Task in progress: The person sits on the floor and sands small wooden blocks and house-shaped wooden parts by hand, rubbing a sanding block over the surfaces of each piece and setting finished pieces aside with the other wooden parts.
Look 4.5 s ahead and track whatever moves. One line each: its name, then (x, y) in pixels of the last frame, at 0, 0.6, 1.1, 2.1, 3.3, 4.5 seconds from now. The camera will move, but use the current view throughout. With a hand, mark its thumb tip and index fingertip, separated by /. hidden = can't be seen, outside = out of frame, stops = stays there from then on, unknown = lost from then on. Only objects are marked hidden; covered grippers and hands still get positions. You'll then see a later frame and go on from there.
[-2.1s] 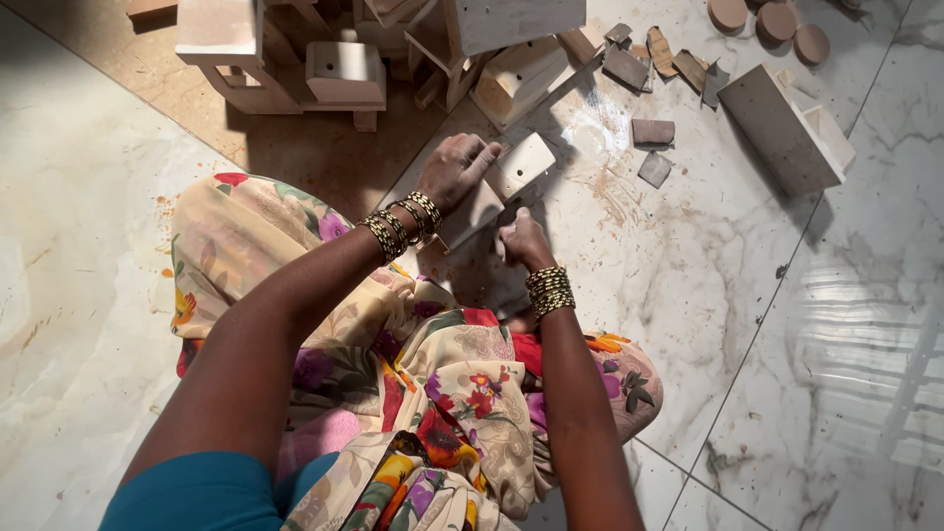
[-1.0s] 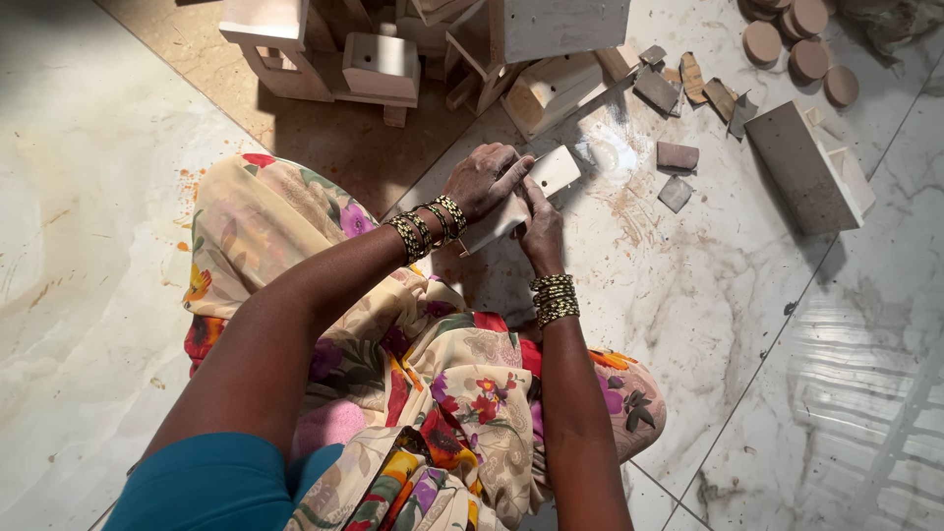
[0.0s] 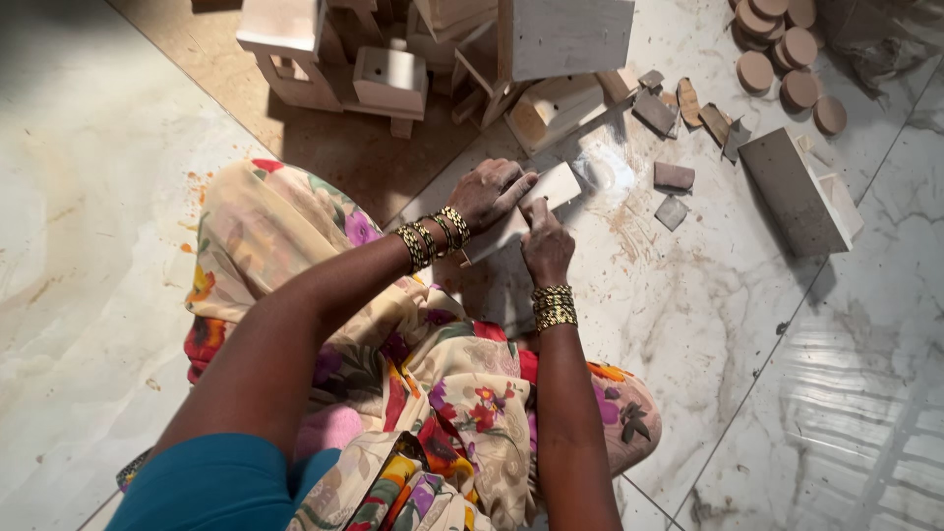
piece of sandpaper: hidden (534, 204) (535, 213) hidden (540, 224) hidden
left hand: (531, 179)/(515, 186) (531, 175)/(516, 181) (529, 175)/(514, 180) (529, 174)/(513, 183) (538, 179)/(518, 181) (511, 215)/(511, 176)
right hand: (534, 222)/(531, 207) (555, 193)/(562, 186) (537, 214)/(552, 228) (588, 245)/(596, 244) (533, 222)/(539, 210) (521, 214)/(509, 222)

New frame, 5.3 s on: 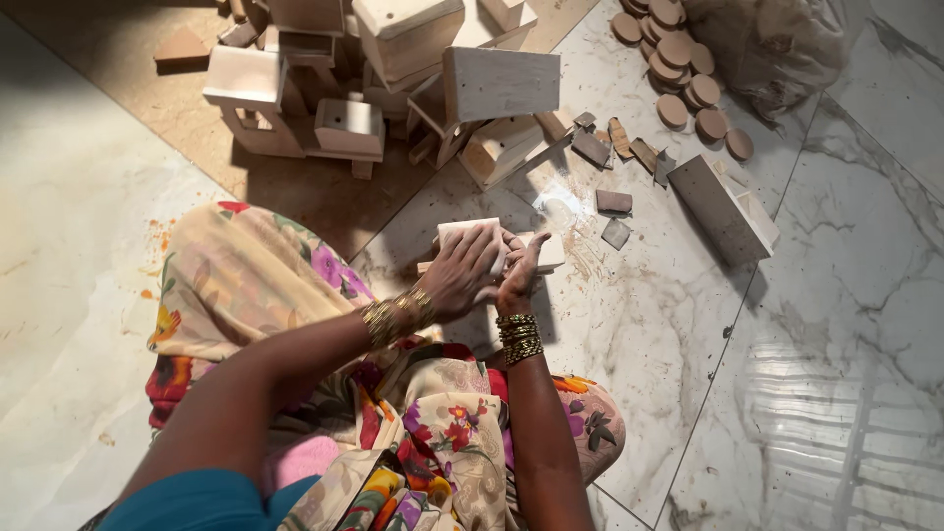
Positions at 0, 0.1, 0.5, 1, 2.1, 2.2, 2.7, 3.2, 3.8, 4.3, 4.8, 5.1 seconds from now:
wooden toy train engine body: (499, 251) (499, 252) (499, 255) (500, 255) (503, 253) (502, 252) (497, 254) (492, 249) (509, 228) (495, 230) (510, 223) (510, 225)
left hand: (494, 292)/(490, 241) (488, 295)/(485, 243) (494, 294)/(497, 239) (509, 269)/(511, 210) (501, 294)/(499, 230) (520, 278)/(518, 214) (492, 310)/(499, 242) (464, 317)/(473, 247) (509, 275)/(517, 199) (444, 231)/(458, 207) (533, 251)/(508, 188) (494, 250)/(510, 180)
right hand: (546, 235)/(500, 226) (545, 235)/(498, 226) (533, 236)/(490, 229) (529, 242)/(489, 235) (535, 243)/(492, 234) (536, 242)/(493, 234) (540, 244)/(497, 232) (538, 231)/(492, 219) (544, 215)/(517, 204) (532, 211)/(519, 211) (591, 245)/(603, 241) (587, 225)/(604, 214)

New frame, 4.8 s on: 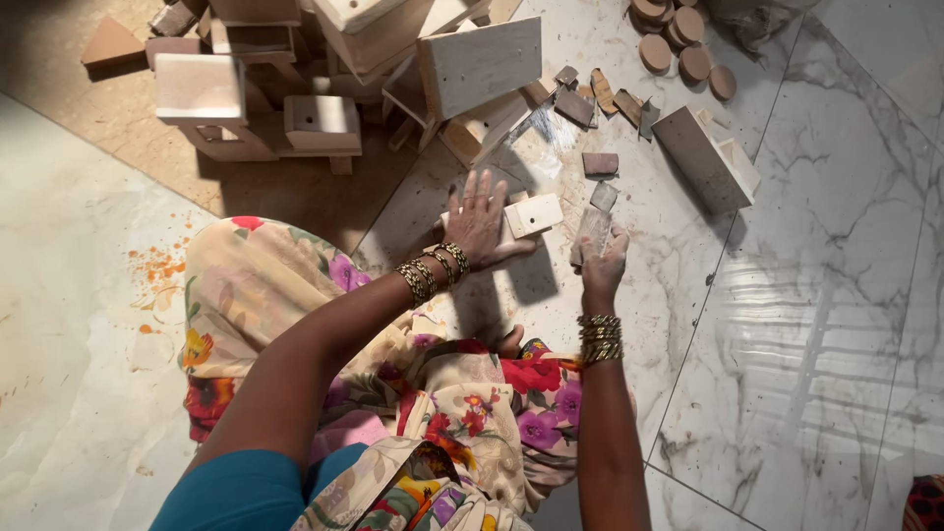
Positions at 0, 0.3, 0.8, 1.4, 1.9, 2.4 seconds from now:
piece of sandpaper: (592, 232) (580, 216) (565, 214) (512, 190) (512, 219) (511, 244)
left hand: (531, 249)/(501, 184) (491, 247)/(501, 173) (502, 251)/(505, 175) (502, 250)/(507, 176) (494, 265)/(518, 190) (500, 262)/(517, 187)
right hand: (587, 235)/(598, 229) (580, 209)/(596, 196) (554, 214)/(572, 196) (514, 221)/(522, 181) (511, 266)/(510, 263) (507, 244)/(507, 252)

